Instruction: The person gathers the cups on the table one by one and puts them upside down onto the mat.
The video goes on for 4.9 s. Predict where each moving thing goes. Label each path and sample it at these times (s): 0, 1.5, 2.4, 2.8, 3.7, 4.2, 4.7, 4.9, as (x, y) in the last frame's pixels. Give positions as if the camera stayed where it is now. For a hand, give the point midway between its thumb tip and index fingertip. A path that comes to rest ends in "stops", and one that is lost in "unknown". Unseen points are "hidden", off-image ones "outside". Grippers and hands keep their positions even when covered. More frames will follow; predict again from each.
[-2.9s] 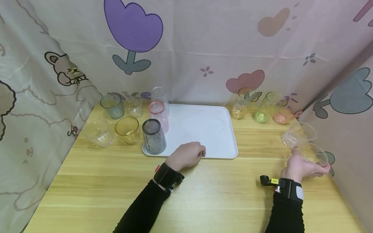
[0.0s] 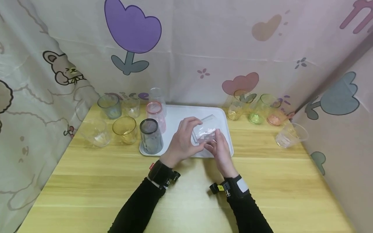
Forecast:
small clear glass: (206, 129) (187, 102) hidden hidden (176, 108) stops
left hand: (205, 134) (192, 102) (185, 100) (186, 100) (216, 124) (212, 157) stops
right hand: (217, 130) (235, 145) (235, 144) (235, 144) (235, 144) (235, 145) (235, 146) (236, 141)

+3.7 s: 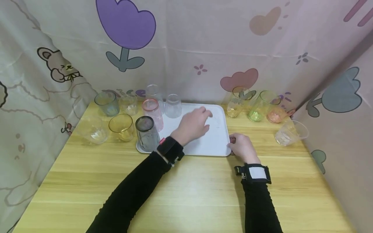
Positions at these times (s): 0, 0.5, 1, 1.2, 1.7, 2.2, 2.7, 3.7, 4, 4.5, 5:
clear faceted glass: (291, 133) (291, 133) (291, 133) (291, 133) (291, 133) (291, 133) (291, 133) (290, 132) (290, 132) (292, 124) (282, 110)
left hand: (213, 122) (209, 155) (207, 158) (207, 158) (207, 157) (207, 157) (207, 157) (206, 157) (206, 158) (206, 158) (210, 141)
right hand: (233, 142) (233, 143) (233, 144) (234, 139) (261, 110) (304, 116) (306, 129) (299, 133) (299, 132) (304, 122) (295, 106)

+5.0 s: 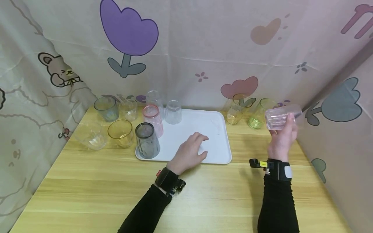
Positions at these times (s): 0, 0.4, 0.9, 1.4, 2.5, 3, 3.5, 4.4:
clear faceted glass: (283, 117) (257, 114) (222, 119) (205, 127) (185, 121) (179, 126) (177, 127) (174, 127)
left hand: (210, 147) (208, 136) (206, 132) (203, 132) (186, 123) (183, 124) (183, 125) (179, 127)
right hand: (295, 113) (267, 108) (230, 115) (211, 124) (230, 132) (232, 140) stops

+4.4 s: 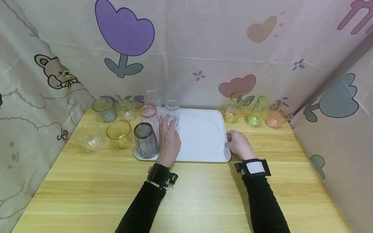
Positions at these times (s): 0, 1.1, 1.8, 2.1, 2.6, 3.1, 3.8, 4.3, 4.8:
tall amber glass: (234, 107) (234, 107) (234, 107) (234, 107) (234, 108) (237, 109) (206, 113) (199, 117) (196, 118)
left hand: (178, 126) (206, 146) (206, 163) (206, 164) (206, 162) (204, 154) (195, 120) (194, 122) (190, 121)
right hand: (231, 139) (243, 116) (248, 108) (245, 104) (244, 104) (249, 104) (220, 110) (210, 114) (215, 113)

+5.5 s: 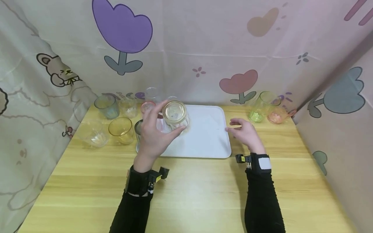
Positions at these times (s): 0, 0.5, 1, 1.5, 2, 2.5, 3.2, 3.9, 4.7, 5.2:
tall amber glass: (177, 116) (176, 129) (174, 135) (173, 137) stops
left hand: (179, 114) (182, 123) (180, 129) (176, 131) (173, 130) (183, 123) (210, 149) (203, 157) stops
right hand: (233, 124) (232, 134) (232, 135) (232, 135) (232, 135) (232, 135) (234, 127) (263, 112) (276, 101) (274, 101)

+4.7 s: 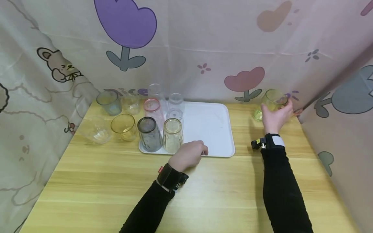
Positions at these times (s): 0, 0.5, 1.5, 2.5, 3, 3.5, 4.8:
tall green glass: (266, 105) (266, 106) (234, 109) (213, 121) (215, 118) (218, 96) (199, 103)
left hand: (205, 156) (205, 156) (214, 132) (214, 131) (215, 126) (216, 106) (201, 96)
right hand: (283, 100) (281, 100) (252, 105) (225, 112) (233, 110) (237, 120) (235, 131)

